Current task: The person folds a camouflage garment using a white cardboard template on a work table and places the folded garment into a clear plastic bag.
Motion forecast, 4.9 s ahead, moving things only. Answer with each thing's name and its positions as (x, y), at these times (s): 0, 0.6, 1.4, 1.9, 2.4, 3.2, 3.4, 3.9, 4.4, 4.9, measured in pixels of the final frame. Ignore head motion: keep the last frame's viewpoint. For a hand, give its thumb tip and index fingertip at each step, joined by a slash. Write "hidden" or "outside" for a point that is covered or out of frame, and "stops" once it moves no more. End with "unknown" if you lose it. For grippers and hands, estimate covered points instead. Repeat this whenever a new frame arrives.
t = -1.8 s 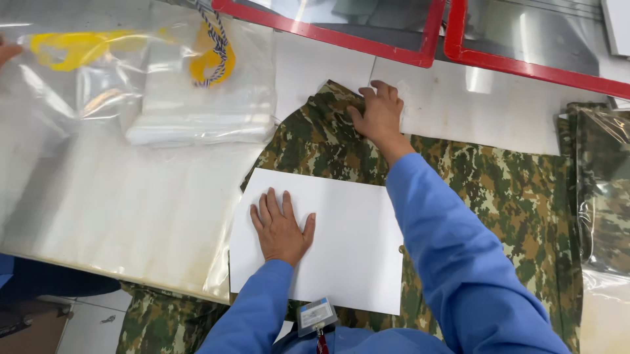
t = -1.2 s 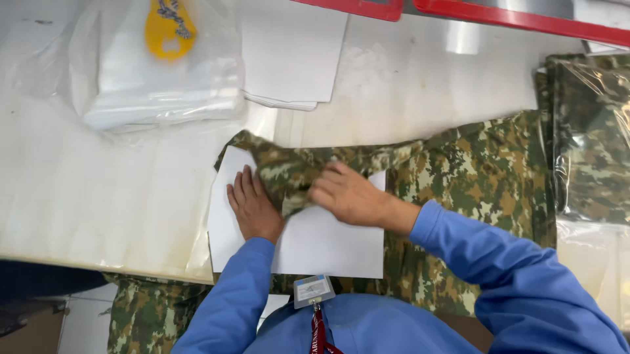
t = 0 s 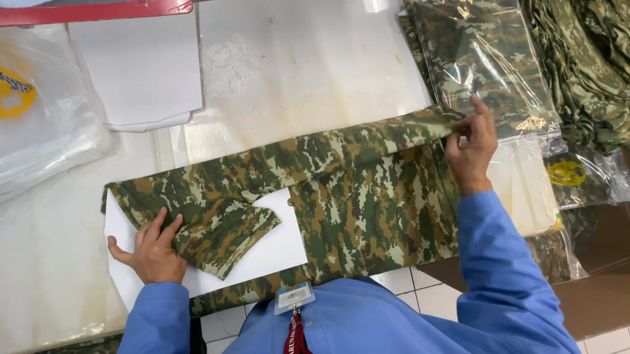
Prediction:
camouflage shirt: (310, 202) (302, 204) (304, 211) (297, 219) (299, 218) (328, 235) (302, 205) (272, 217) (263, 206) (247, 198)
left hand: (168, 259)/(182, 226) (164, 241)/(174, 232) (159, 253)/(158, 234) (173, 249)/(160, 251) (146, 307)/(101, 316) outside (158, 294)/(164, 274) (145, 283)/(138, 271) (143, 262)/(109, 229) (129, 262)/(91, 233)
right hand: (456, 134)/(458, 124) (394, 147)/(411, 118) (247, 267)/(232, 260) (224, 305)/(213, 277) (437, 275)/(449, 264) (500, 259)/(477, 239) (476, 209)/(460, 203) (319, 195)/(310, 192) (189, 184)/(183, 178) (149, 245)/(143, 240)

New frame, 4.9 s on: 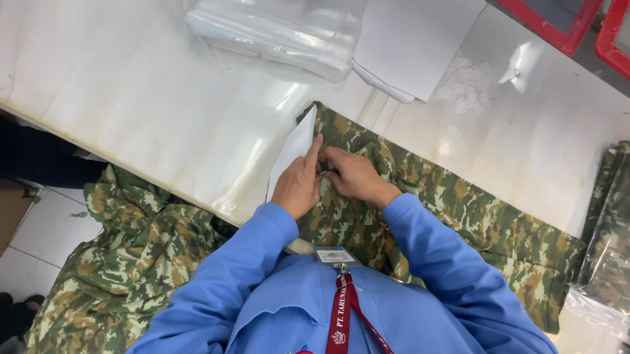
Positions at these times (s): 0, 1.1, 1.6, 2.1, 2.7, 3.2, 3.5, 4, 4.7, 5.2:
camouflage shirt: (423, 202) (440, 217) (442, 222) (427, 214) (421, 202) (418, 205) (409, 217) (429, 233) (442, 234) (415, 223)
left hand: (316, 183)/(316, 140) (316, 179)/(315, 175) (319, 187)/(311, 163) (319, 187)/(300, 161) (315, 187)/(285, 147) (314, 185)/(286, 146) (314, 185)/(286, 145) (322, 184)/(302, 139) (456, 255)/(473, 235) (448, 260)/(461, 228)
right hand: (328, 179)/(328, 171) (327, 172)/(325, 166) (456, 133)/(457, 125) (451, 148)/(453, 144) (325, 172)/(318, 172) (317, 167)/(313, 172) (314, 167)/(312, 174) (335, 180)/(322, 176) (589, 326)/(594, 323) (566, 314)/(564, 313)

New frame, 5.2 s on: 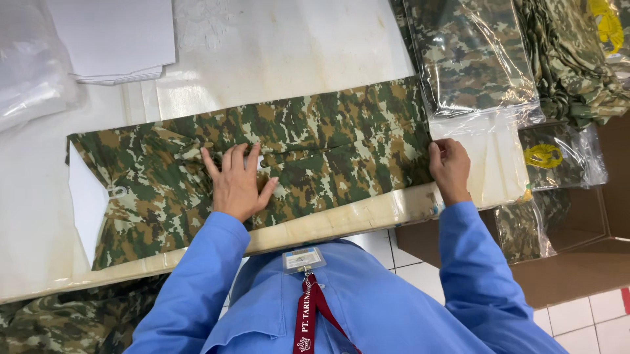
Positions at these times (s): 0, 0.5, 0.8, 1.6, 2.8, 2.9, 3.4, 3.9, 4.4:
camouflage shirt: (266, 167) (273, 160) (260, 163) (146, 194) (139, 202) (137, 198) (114, 196) (124, 193) (153, 180)
left hand: (275, 184)/(261, 150) (275, 183)/(277, 159) (255, 183)/(251, 160) (193, 233)/(191, 236) (86, 235)/(54, 246) (85, 233)/(59, 241) (66, 235)/outside (56, 242)/(28, 225) (78, 174)/(21, 154)
right hand: (434, 149)/(436, 149) (415, 131)/(428, 123) (419, 121)/(421, 77) (29, 238)/outside (75, 203)/(52, 216) (80, 208)/(51, 221) (74, 210)/(75, 213) (42, 163)/(37, 155) (91, 116)/(92, 116)

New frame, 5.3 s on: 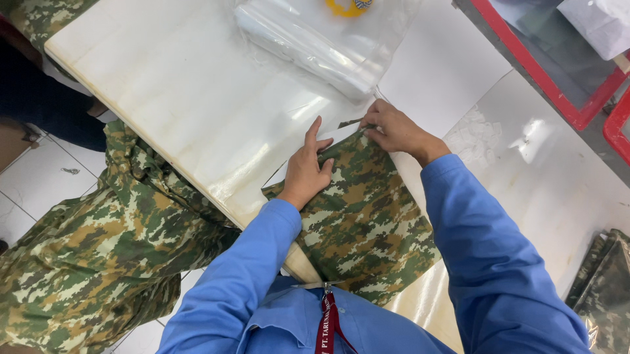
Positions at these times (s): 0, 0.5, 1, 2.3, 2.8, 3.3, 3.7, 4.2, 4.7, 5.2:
camouflage shirt: (359, 211) (346, 213) (413, 243) (431, 270) (438, 267) stops
white cardboard template: (335, 136) (331, 139) (355, 224) (392, 353) (379, 335) stops
clear plastic bag with yellow logo: hidden hidden hidden hidden hidden outside outside outside (313, 74) (441, 280)
left hand: (330, 167)/(320, 125) (315, 163)/(316, 147) (332, 274)/(330, 265) (373, 334)/(375, 329) (357, 275)/(366, 273) (359, 258)/(363, 251) (356, 251)/(361, 243) (355, 253)/(361, 244) (259, 149)/(296, 162) (385, 252)/(406, 252)
right hand: (368, 137)/(361, 130) (361, 122)/(367, 116) (369, 214)/(384, 194) (423, 284)/(425, 270) (391, 174)/(424, 158) (371, 81)/(363, 74) (346, 66)/(342, 74) (350, 31)/(353, 43) (325, 146)/(329, 146) (436, 343)/(440, 343)

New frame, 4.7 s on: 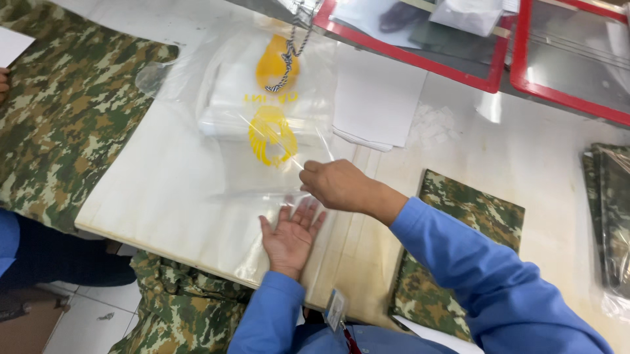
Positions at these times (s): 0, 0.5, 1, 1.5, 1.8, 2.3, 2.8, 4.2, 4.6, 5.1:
clear plastic bag with yellow logo: (276, 148) (458, 258) (525, 286) outside outside (547, 353) (560, 338) (533, 283) (566, 256) (520, 122)
left hand: (261, 219)/(294, 215) (403, 256)/(422, 247) (464, 290)/(462, 280) (514, 330)/(504, 278) (503, 338)/(480, 317) (497, 335)/(484, 348) (547, 326)/(522, 345) (446, 307)/(445, 286) (480, 269)/(497, 232) (469, 191)/(475, 152)
right hand: (310, 193)/(314, 192) (492, 318)/(496, 317) (493, 324)/(492, 317) outside/(538, 335) (522, 339)/(526, 339) (500, 341)/outside (549, 330)/(548, 332) (476, 332)/(492, 310) (511, 295)/(513, 286) (496, 175)/(513, 154)

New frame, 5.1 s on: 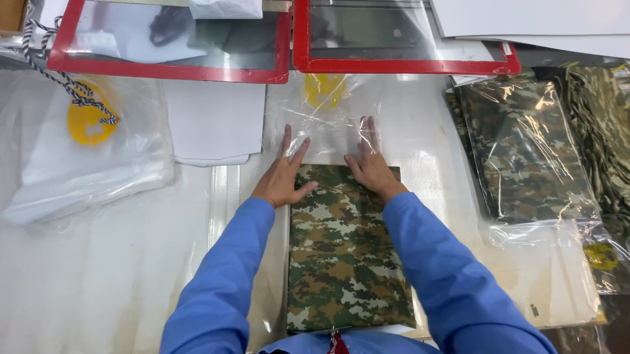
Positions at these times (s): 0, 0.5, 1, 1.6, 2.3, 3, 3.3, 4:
camouflage shirt: (348, 246) (351, 244) (350, 245) (339, 246) (343, 246) (343, 246) (343, 246) (341, 230)
white cardboard template: (379, 329) (379, 329) (367, 328) (372, 327) (355, 329) (355, 329) (355, 329) (347, 307)
clear plastic bag with yellow logo: (327, 108) (328, 126) (331, 127) (334, 125) (346, 125) (348, 245) (345, 268) (349, 265)
left hand: (319, 189)/(310, 146) (313, 253)/(317, 225) (386, 191)/(398, 147) (386, 160)/(385, 165) (298, 185)/(301, 168) (287, 341)/(280, 347) outside (308, 334)/(307, 292)
right hand: (344, 161)/(354, 133) (351, 193)/(355, 154) (412, 185)/(425, 177) (395, 192)/(397, 181) (405, 195)/(406, 192) outside outside (411, 311)/(407, 300)

